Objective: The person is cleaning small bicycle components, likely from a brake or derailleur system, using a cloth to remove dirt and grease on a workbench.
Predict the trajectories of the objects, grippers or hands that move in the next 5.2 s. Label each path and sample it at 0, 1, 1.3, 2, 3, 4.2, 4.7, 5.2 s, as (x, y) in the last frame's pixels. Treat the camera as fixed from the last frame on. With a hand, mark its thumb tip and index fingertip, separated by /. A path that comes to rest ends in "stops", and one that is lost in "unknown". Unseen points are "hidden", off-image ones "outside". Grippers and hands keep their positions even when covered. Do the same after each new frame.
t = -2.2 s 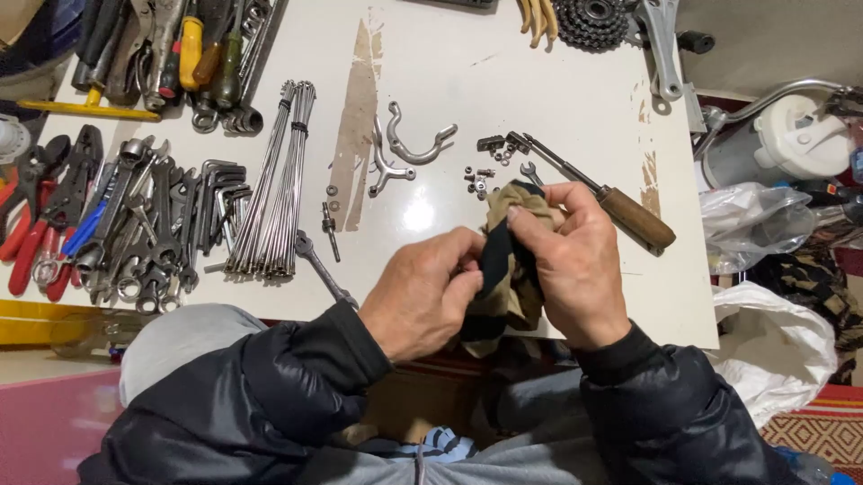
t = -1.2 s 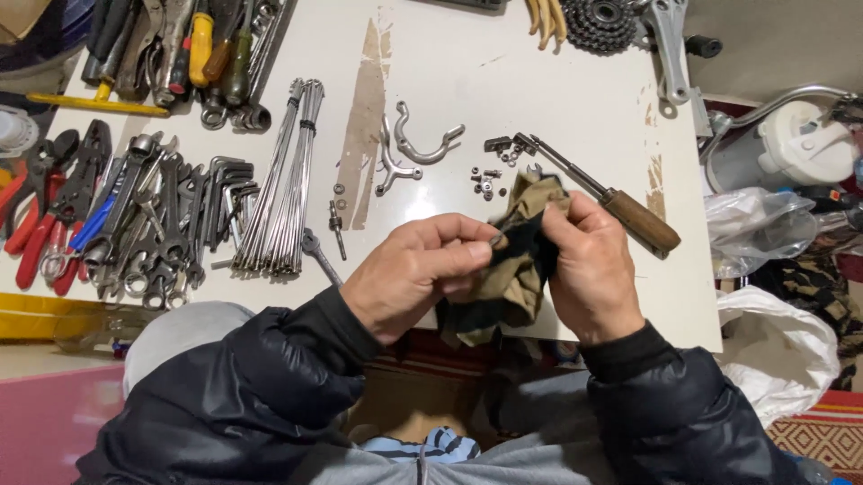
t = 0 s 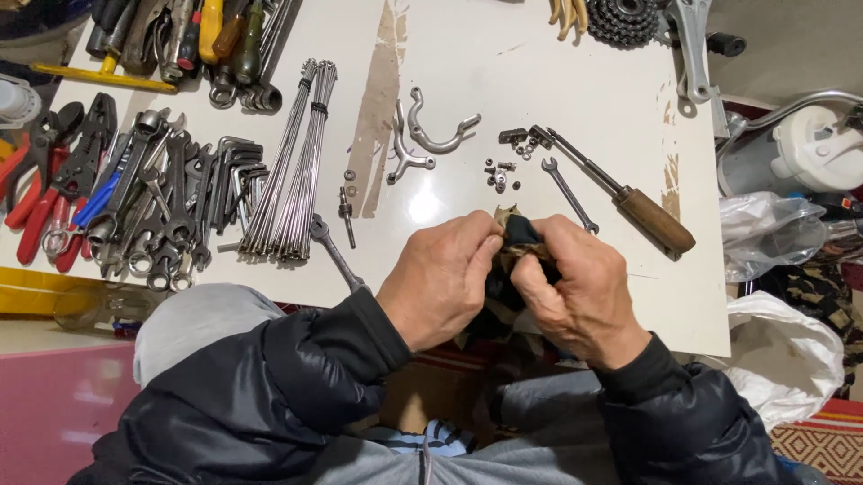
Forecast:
tan and black striped cloth: (510, 263) (512, 296) (519, 289) (513, 290) (534, 272) (535, 264) (546, 264) (541, 225)
thin wire brake spring: hidden (505, 224) (503, 218) (505, 205) (509, 216) hidden hidden (531, 219)
left hand: (493, 235)/(502, 246) (482, 213)/(499, 226) (486, 212)/(503, 221) (478, 200)/(496, 215) (492, 221)/(519, 235) (514, 251)/(514, 276) (525, 264)/(508, 292) (517, 244)/(519, 266)
right hand: (530, 247)/(521, 246) (552, 250)/(545, 257) (543, 237)/(535, 248) (551, 229)/(539, 241) (579, 217)/(567, 228) (552, 228)/(540, 233) (549, 237)/(550, 240) (582, 213)/(572, 194)

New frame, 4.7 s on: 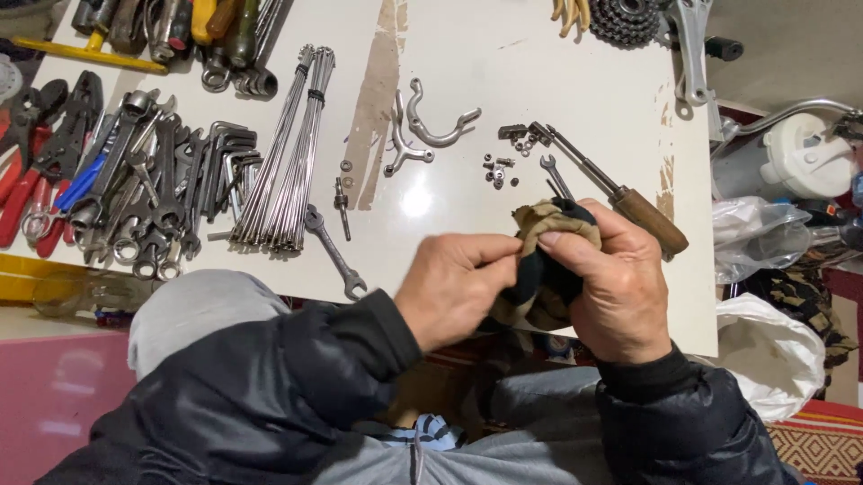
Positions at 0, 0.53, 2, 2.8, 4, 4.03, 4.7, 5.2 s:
tan and black striped cloth: (542, 261) (539, 222) (540, 237) (519, 217) (538, 231) (539, 231) (563, 225) (532, 226)
thin wire brake spring: hidden (528, 216) (534, 212) hidden (528, 232) (529, 232) (496, 180) (497, 190)
left hand: (522, 261)/(504, 289) (514, 241)/(515, 263) (516, 238)/(519, 260) (514, 216)/(512, 278) (520, 234)/(527, 278) (518, 231)/(528, 276) (471, 182)/(500, 220) (478, 193)/(510, 223)
right hand: (546, 234)/(547, 238) (580, 211)/(571, 192) (563, 210)/(564, 192) (546, 215)/(548, 202) (555, 197)/(568, 199) (556, 197)/(567, 200) (673, 177)/(638, 168) (599, 192)/(582, 202)

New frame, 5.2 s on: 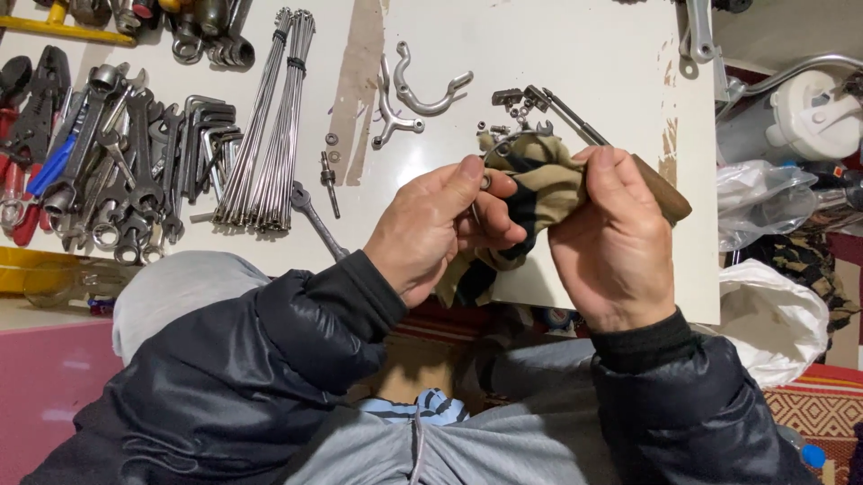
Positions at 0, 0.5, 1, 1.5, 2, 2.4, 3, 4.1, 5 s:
tan and black striped cloth: (531, 191) (509, 189) (513, 198) (515, 193) (529, 185) (529, 182) (529, 193) (521, 187) (532, 200)
thin wire brake spring: (494, 155) (494, 172) (490, 163) (485, 190) (477, 139) (521, 221) (523, 204) hidden (515, 193)
left hand: (474, 158)/(509, 190) (485, 167)/(514, 198) (476, 165)/(493, 178) (483, 173)/(492, 189) (476, 158)/(487, 155) (516, 195)/(525, 192) (526, 215)/(521, 230) (522, 223)/(535, 213) (507, 207)/(518, 198)
right hand: (603, 152)/(584, 164) (533, 202)/(543, 165) (545, 194)/(558, 176) (566, 194)/(574, 175) (631, 169)/(632, 159) (544, 200)/(568, 160) (543, 192)/(543, 188) (534, 189)/(535, 178) (533, 192)/(529, 177)

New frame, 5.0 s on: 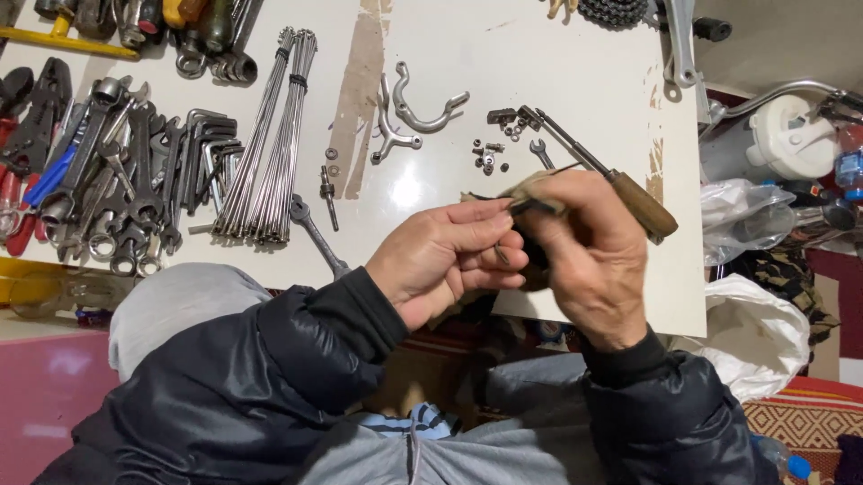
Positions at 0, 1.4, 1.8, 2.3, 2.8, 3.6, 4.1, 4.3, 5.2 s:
tan and black striped cloth: (530, 216) (522, 209) (522, 224) (548, 222) (543, 229) (522, 218) (541, 217) (516, 218) (501, 237)
thin wire brake spring: (512, 209) (512, 254) (518, 228) (526, 195) (540, 224) (541, 218) (542, 214) (537, 219) (519, 233)
left hand: (505, 222)/(515, 213) (515, 233)/(510, 232) (504, 227)/(503, 233) (504, 217)/(510, 218) (519, 237)/(543, 262) (530, 260)/(531, 257) (526, 241)/(534, 246) (515, 241)/(522, 260) (511, 274)/(483, 284)
right hand: (531, 208)/(527, 194) (530, 204)/(532, 174) (519, 221)/(524, 187) (610, 165)/(597, 184) (560, 233)/(574, 213) (571, 221)/(544, 179) (568, 217)/(601, 192) (537, 234)/(537, 213) (507, 260)/(507, 260)

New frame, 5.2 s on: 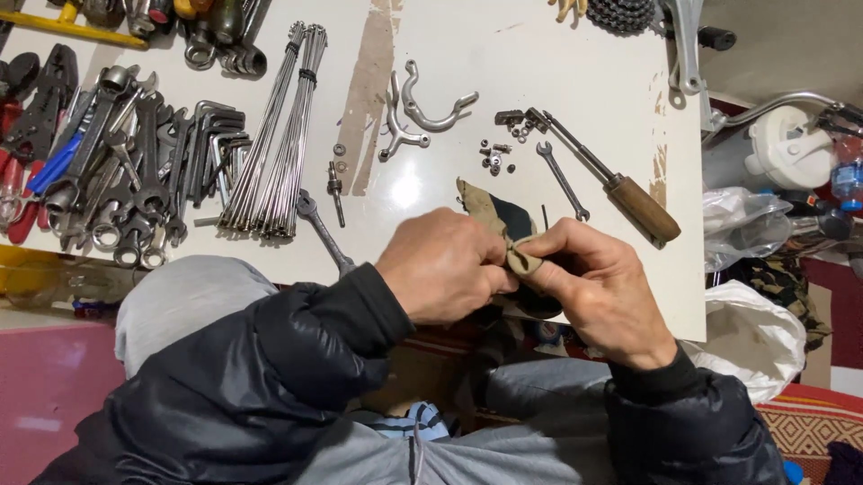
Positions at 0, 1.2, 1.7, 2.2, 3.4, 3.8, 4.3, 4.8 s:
tan and black striped cloth: (512, 240) (538, 227) (536, 224) (542, 232) (512, 258) (511, 258) (506, 253) (526, 255)
thin wire brake spring: (529, 236) (548, 236) (548, 239) (555, 242) hidden hidden (489, 194) (513, 220)
left hand: (520, 277)/(491, 286) (543, 253)/(543, 259) (543, 252)/(543, 274) (543, 252)/(552, 277) (511, 196)/(512, 182) (491, 203)/(493, 209) (467, 185)/(469, 197) (506, 230)/(521, 222)
right hand: (518, 262)/(518, 263) (574, 203)/(579, 197) (566, 200)/(576, 197) (573, 207)/(589, 202) (535, 236)/(541, 218) (533, 241)/(540, 221) (543, 247)/(546, 216) (557, 230)/(571, 221)

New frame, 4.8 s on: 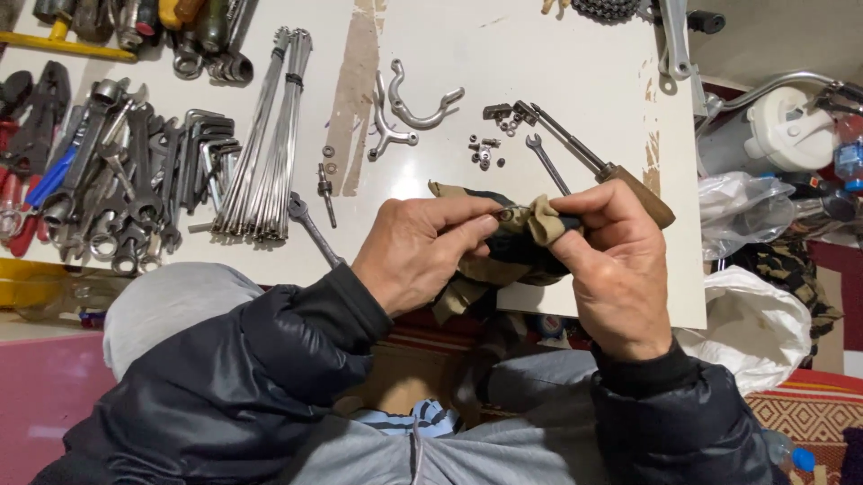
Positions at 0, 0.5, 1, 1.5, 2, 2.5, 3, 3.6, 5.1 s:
tan and black striped cloth: (512, 247) (503, 253) (520, 240) (522, 246) (499, 228) (530, 243) (536, 242) (510, 195) (520, 219)
thin wire brake spring: (499, 213) (498, 217) (509, 210) (512, 234) (512, 217) (513, 198) (495, 188) (517, 212) (523, 247)
left hand: (492, 223)/(507, 214) (485, 224)/(499, 219) (479, 218)/(486, 234) (508, 246)/(505, 254) (498, 233)/(490, 249) (496, 221)/(491, 235) (480, 211)/(481, 224) (504, 227)/(519, 230) (525, 239)/(533, 255)
right hand: (542, 220)/(556, 211) (521, 234)/(534, 226) (563, 198)/(576, 185) (543, 207)/(560, 191) (521, 226)/(518, 206) (576, 189)/(593, 174) (591, 184)/(617, 167) (564, 181)/(567, 159) (557, 191)/(551, 200)

